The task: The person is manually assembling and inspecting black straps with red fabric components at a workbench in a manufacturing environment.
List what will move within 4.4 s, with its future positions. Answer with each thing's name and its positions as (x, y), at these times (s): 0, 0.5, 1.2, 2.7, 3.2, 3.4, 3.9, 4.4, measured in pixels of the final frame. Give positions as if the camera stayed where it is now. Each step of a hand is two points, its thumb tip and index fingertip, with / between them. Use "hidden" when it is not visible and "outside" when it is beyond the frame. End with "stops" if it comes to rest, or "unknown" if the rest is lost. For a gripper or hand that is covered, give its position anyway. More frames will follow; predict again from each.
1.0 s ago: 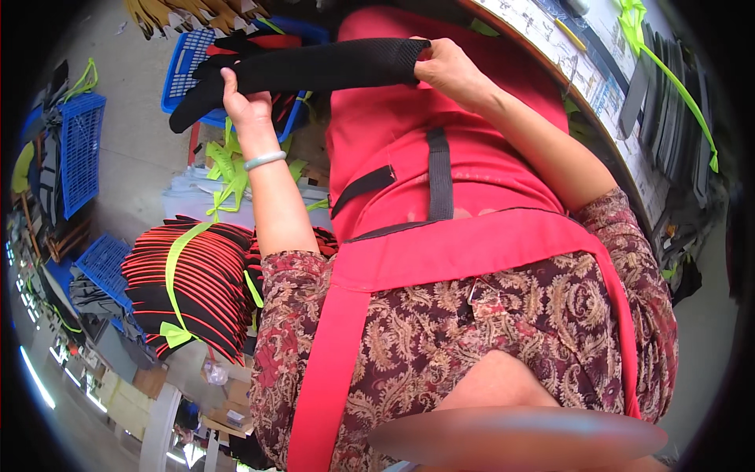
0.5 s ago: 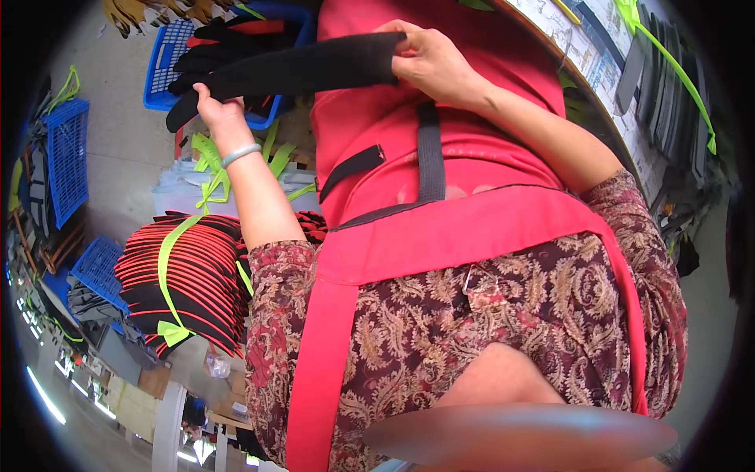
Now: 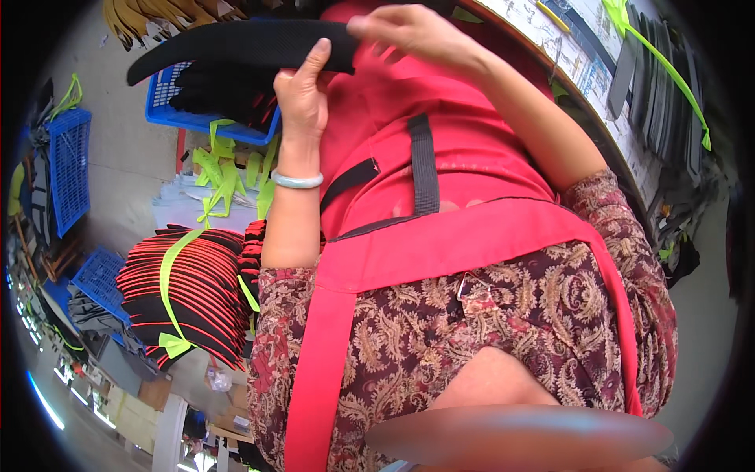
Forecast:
black padded mesh strap: (245, 42) (234, 39) (229, 44) hidden hidden hidden hidden hidden
left hand: (328, 45)/(329, 39) (360, 58)/(361, 50) (355, 67)/(357, 61) (313, 139)/(316, 133) unknown
right hand: (355, 21)/(364, 38) (354, 41)/(366, 45) (344, 39)/(357, 53) (431, 8)/outside (563, 17)/(564, 15) outside (584, 17)/(583, 4) outside

